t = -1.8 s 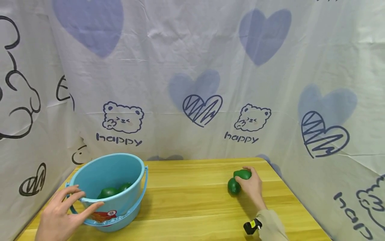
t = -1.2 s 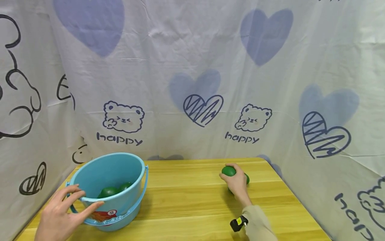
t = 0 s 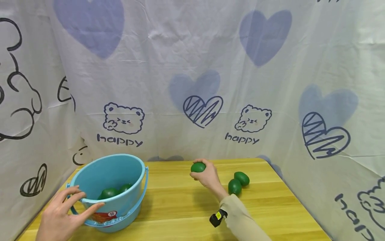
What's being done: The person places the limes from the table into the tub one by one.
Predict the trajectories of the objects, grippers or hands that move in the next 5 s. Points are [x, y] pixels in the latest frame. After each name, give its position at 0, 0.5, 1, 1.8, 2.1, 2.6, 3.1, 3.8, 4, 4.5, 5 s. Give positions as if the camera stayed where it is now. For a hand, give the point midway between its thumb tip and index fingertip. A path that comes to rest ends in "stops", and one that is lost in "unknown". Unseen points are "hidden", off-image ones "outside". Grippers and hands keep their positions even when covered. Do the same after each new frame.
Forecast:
green lime: [199, 167] [178, 167] [158, 166] [137, 164] [129, 172] hidden hidden hidden hidden hidden hidden
right hand: [191, 165] [171, 166] [151, 165] [133, 162] [134, 162] [149, 162] [174, 166] [195, 169] [202, 169] [221, 172] [229, 176]

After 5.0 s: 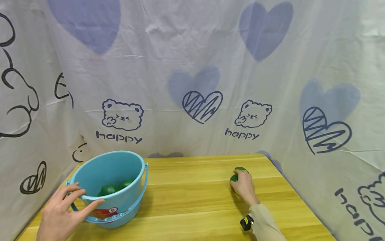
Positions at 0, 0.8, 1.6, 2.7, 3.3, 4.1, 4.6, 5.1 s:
green lime: [235, 179] [232, 182] [224, 185] [220, 185] [218, 184] [198, 176] [181, 169] [168, 166]
right hand: [229, 173] [227, 177] [217, 182] [212, 182] [209, 181] [190, 174] [173, 168] [161, 165]

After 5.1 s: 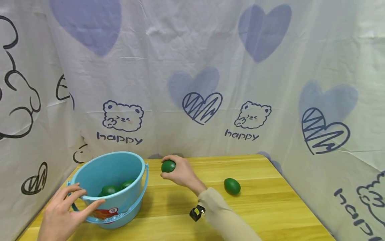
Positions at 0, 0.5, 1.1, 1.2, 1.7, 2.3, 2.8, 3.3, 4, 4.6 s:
green lime: [168, 167] [150, 164] [137, 161] [136, 160] [112, 179] stops
right hand: [161, 166] [144, 163] [134, 160] [133, 159] [136, 159] [144, 162] [157, 167] [175, 171] [201, 172] [221, 168]

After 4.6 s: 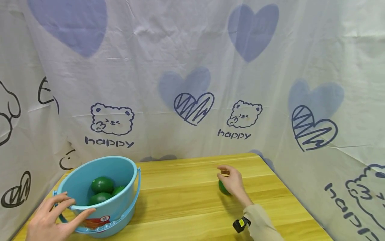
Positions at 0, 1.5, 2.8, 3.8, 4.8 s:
green lime: [224, 187] [224, 185] [205, 180] [171, 176] [140, 167]
right hand: [214, 168] [220, 178] [196, 179] [163, 174] [139, 165]

